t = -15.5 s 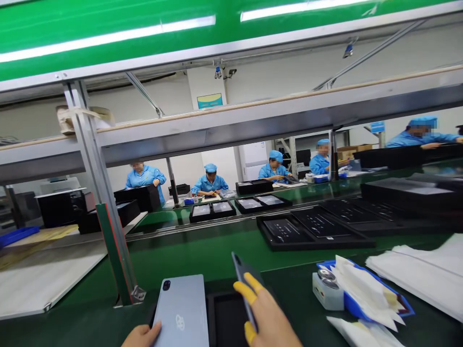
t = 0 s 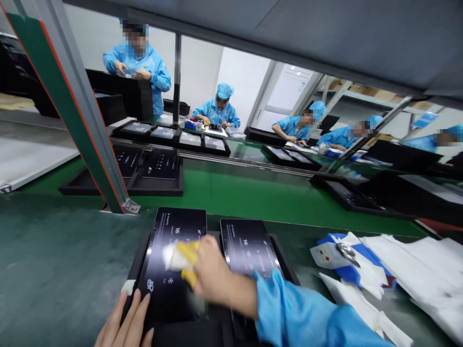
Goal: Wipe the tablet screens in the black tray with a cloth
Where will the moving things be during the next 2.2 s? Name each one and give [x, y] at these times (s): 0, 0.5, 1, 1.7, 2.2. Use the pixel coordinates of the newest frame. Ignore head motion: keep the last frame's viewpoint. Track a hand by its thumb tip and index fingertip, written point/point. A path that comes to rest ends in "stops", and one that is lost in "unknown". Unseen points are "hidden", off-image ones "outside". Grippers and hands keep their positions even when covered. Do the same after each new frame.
small white wiping cloth: [176, 256] [162, 204] [152, 243] [151, 304] outside
right hand: [182, 275]/[178, 257] [166, 208]/[170, 204] [163, 259]/[160, 246] [168, 323]/[153, 293] outside/[153, 329]

